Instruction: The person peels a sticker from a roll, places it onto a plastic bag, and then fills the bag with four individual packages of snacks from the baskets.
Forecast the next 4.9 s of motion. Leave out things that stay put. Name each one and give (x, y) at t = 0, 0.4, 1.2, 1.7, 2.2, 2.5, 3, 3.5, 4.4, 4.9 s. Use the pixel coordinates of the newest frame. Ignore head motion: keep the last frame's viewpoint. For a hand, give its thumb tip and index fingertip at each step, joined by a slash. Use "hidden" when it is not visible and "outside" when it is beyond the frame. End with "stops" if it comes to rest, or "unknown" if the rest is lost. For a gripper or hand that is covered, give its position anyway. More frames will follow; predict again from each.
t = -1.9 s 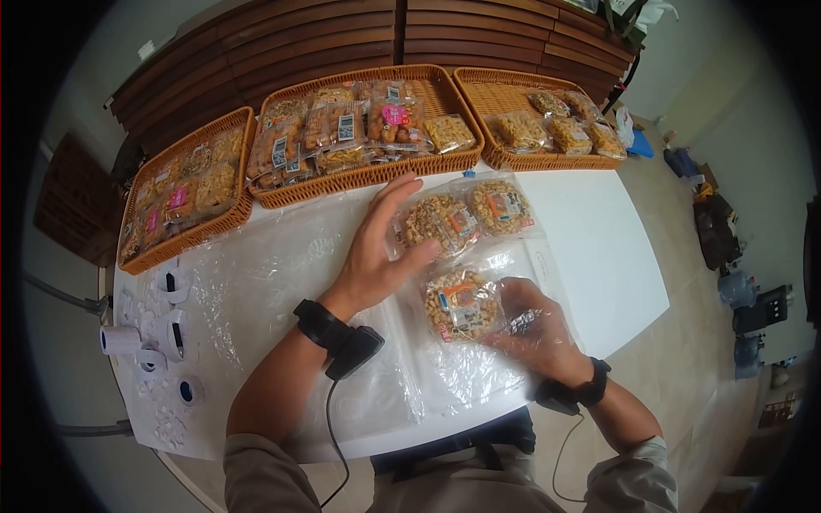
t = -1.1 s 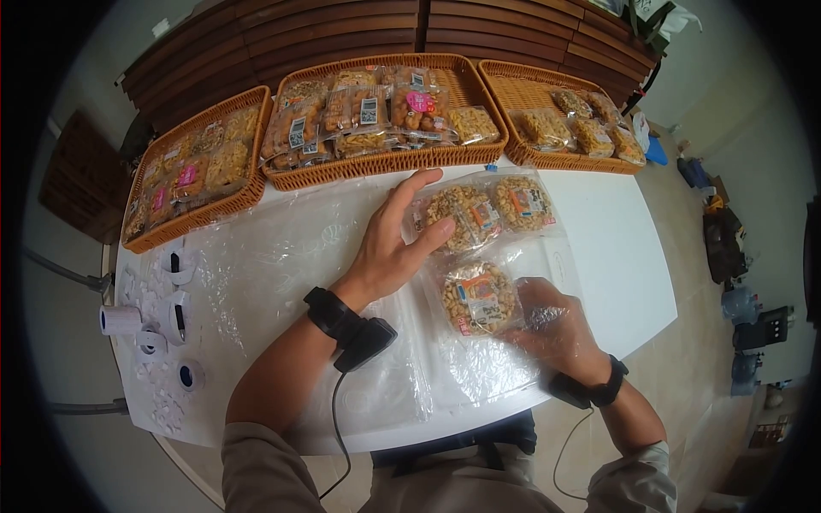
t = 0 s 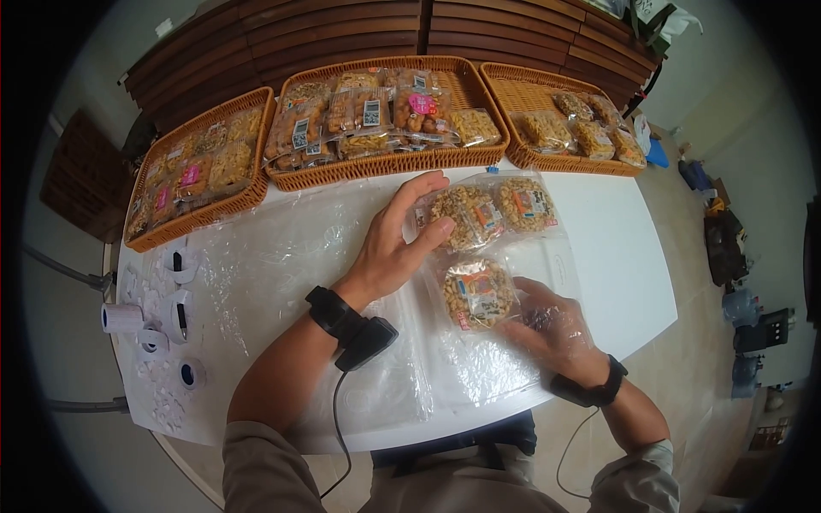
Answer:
clear plastic bag: (500, 276) (501, 270) (500, 275) (504, 266) (502, 258) (502, 260) (503, 261) (502, 258) (502, 255) (503, 251)
round puffed snack pack: (572, 106) (572, 106) (572, 106) (572, 106) (572, 106) (572, 106) (572, 106) (579, 106) (584, 101) (602, 112)
brown pastry snack pack: (604, 110) (604, 110) (604, 110) (604, 110) (603, 107) (603, 104) (548, 88) (531, 96) stops
left hand: (448, 222)/(439, 178) (455, 236)/(443, 178) (452, 243)/(443, 177) (455, 242)/(446, 177) (456, 242)/(452, 180) (456, 239)/(452, 182) (457, 241)/(453, 185) (452, 242)/(454, 188) stops
right hand: (502, 331)/(514, 282) (493, 331)/(510, 280) (658, 192)/(644, 182) (614, 115)/(623, 113) (606, 114)/(621, 114) (611, 98)/(622, 103) (565, 89)/(574, 87) (571, 108)/(586, 92) (586, 96)/(588, 97) (610, 112)/(615, 116)

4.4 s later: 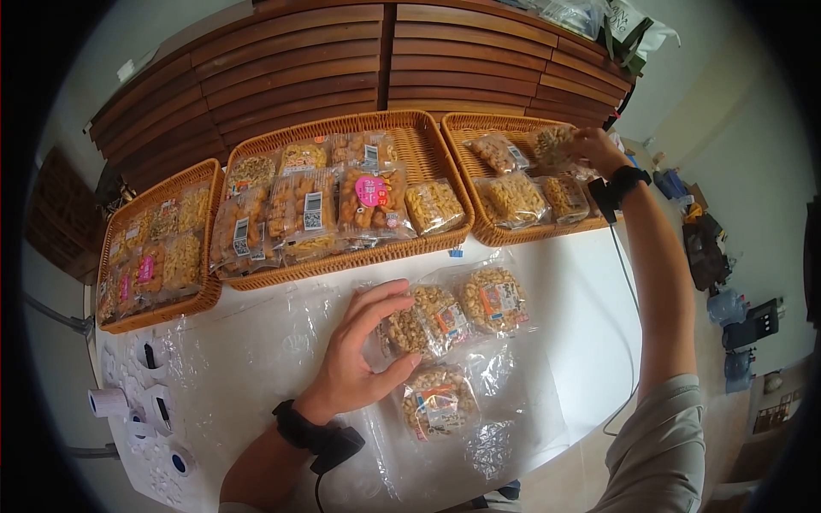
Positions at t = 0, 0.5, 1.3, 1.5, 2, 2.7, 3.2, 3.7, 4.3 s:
clear plastic bag: (463, 373) (463, 369) (463, 371) (463, 372) (465, 375) (469, 379) (476, 384) stops
round puffed snack pack: (558, 149) (577, 152) (560, 143) (554, 142) (547, 145) (614, 137) (625, 320) (610, 330) (620, 342)
right hand: (561, 144)/(563, 143) (586, 154)/(591, 155) (562, 141)/(571, 122) (555, 144)/(565, 115) (548, 154)/(562, 131) (614, 139)/(613, 134) (622, 348)/(631, 308) (610, 352)/(628, 309) (616, 362)/(630, 322)

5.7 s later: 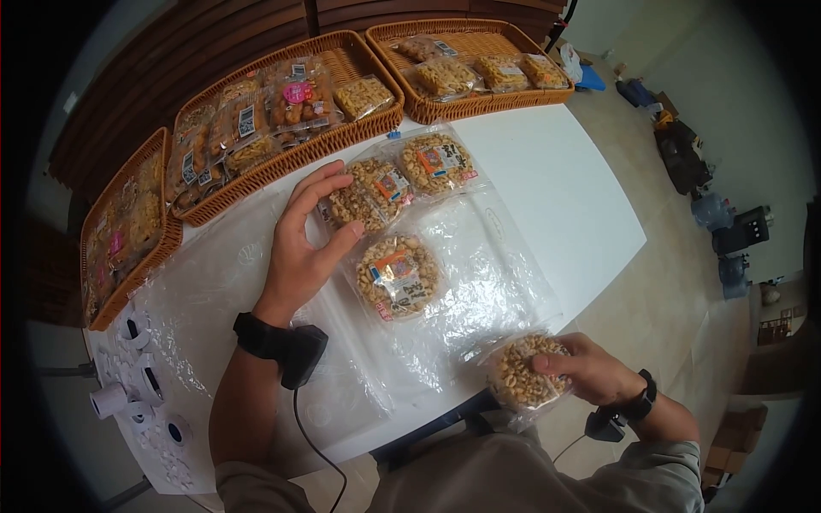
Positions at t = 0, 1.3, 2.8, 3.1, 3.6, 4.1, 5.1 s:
round puffed snack pack: (527, 371) (484, 311) (481, 267) (483, 264) (478, 250) (471, 227) (471, 227)
right hand: (538, 355)/(519, 358) (500, 306)/(488, 280) (517, 304)/(514, 290) (528, 318)/(538, 284) (527, 279)/(535, 258) (532, 264)/(546, 246) (526, 262)/(523, 244)

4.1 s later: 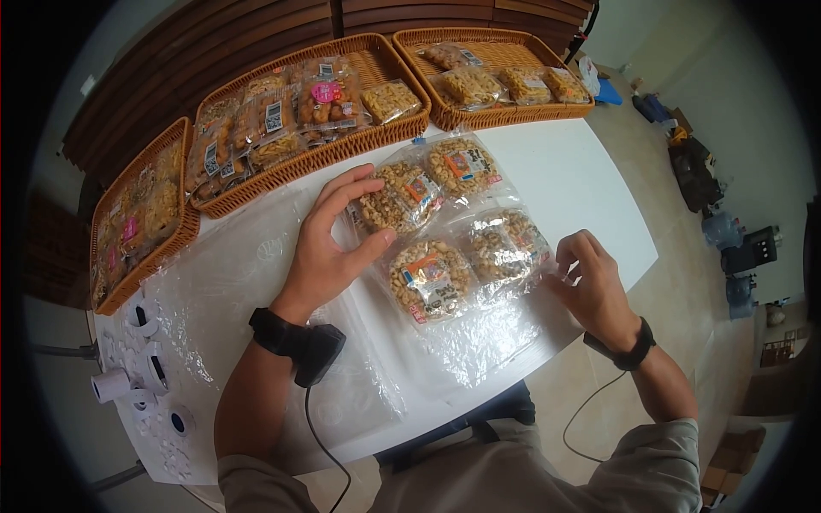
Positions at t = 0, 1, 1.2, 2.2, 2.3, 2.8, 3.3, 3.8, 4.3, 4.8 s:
clear plastic bag: (466, 258) (467, 249) (468, 249) (466, 245) (466, 245) (461, 245) (453, 246) (434, 257) (434, 261) (432, 265)
right hand: (549, 275)/(565, 258) (544, 273)/(541, 255) (558, 288)/(543, 265) (550, 256)/(538, 250) (545, 264)/(534, 257) (540, 273)/(528, 255) (532, 265)/(533, 264) (527, 307)/(521, 301) (543, 181)/(514, 179) (502, 188)/(488, 183)

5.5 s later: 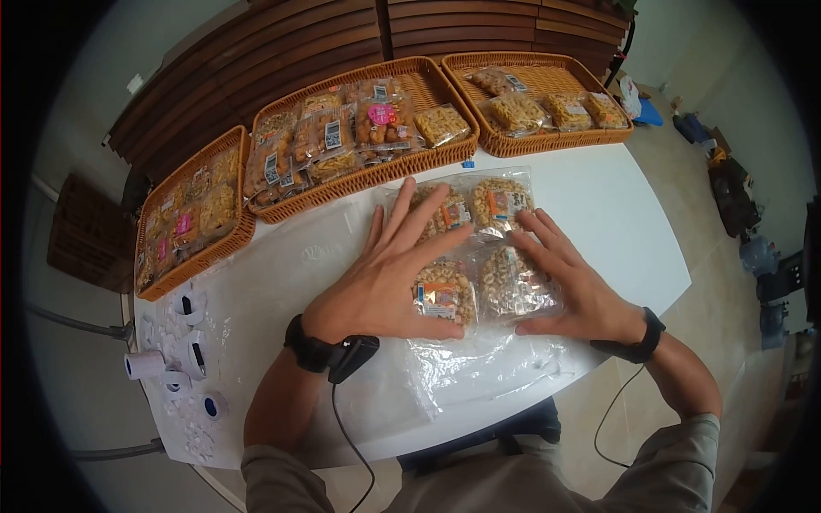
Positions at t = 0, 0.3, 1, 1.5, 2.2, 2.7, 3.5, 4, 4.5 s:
left hand: (451, 330)/(464, 222) (442, 337)/(467, 232) (438, 375)/(475, 284) (236, 271)/(277, 124) (230, 196)/(307, 85) (312, 369)/(300, 312) (383, 420)/(421, 378) (407, 413)/(424, 405) (413, 429)/(432, 406)
right hand: (525, 333)/(518, 231) (520, 332)/(516, 234) (566, 385)/(540, 348) (539, 424)/(515, 411) (437, 440)/(402, 406) (446, 436)/(414, 404) (578, 397)/(556, 389) (572, 383)/(555, 374) (580, 372)/(571, 363)

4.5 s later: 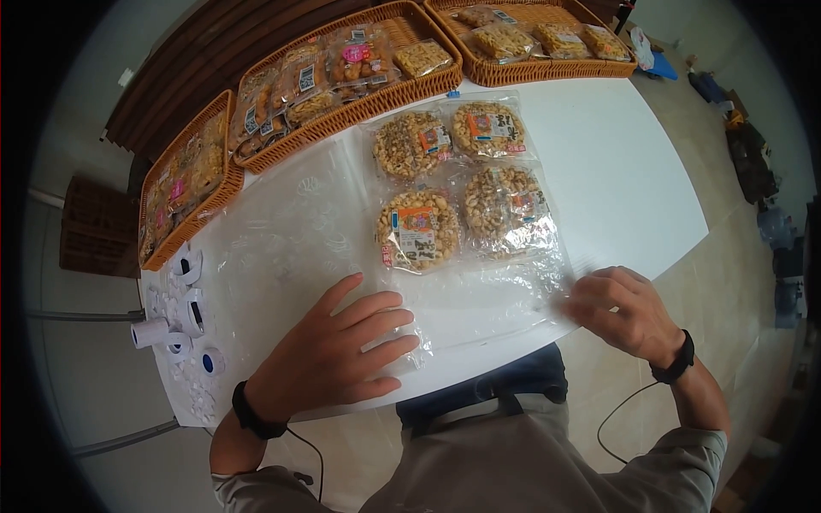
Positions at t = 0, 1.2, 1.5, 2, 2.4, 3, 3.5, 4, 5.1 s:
left hand: (391, 375)/(409, 347) (390, 352)/(396, 349) (379, 344)/(381, 344) (371, 327)/(366, 325) (401, 331)/(367, 289) (399, 311)/(380, 264) (401, 315)/(373, 252) (421, 336)/(428, 294) (461, 314)/(471, 301)
right hand: (584, 317)/(572, 305) (585, 312)/(588, 290) (579, 325)/(574, 300) (584, 283)/(587, 287) (578, 274)/(586, 287) (574, 275)/(589, 283) (573, 276)/(591, 271) (569, 279)/(590, 275) (527, 321)/(519, 300)

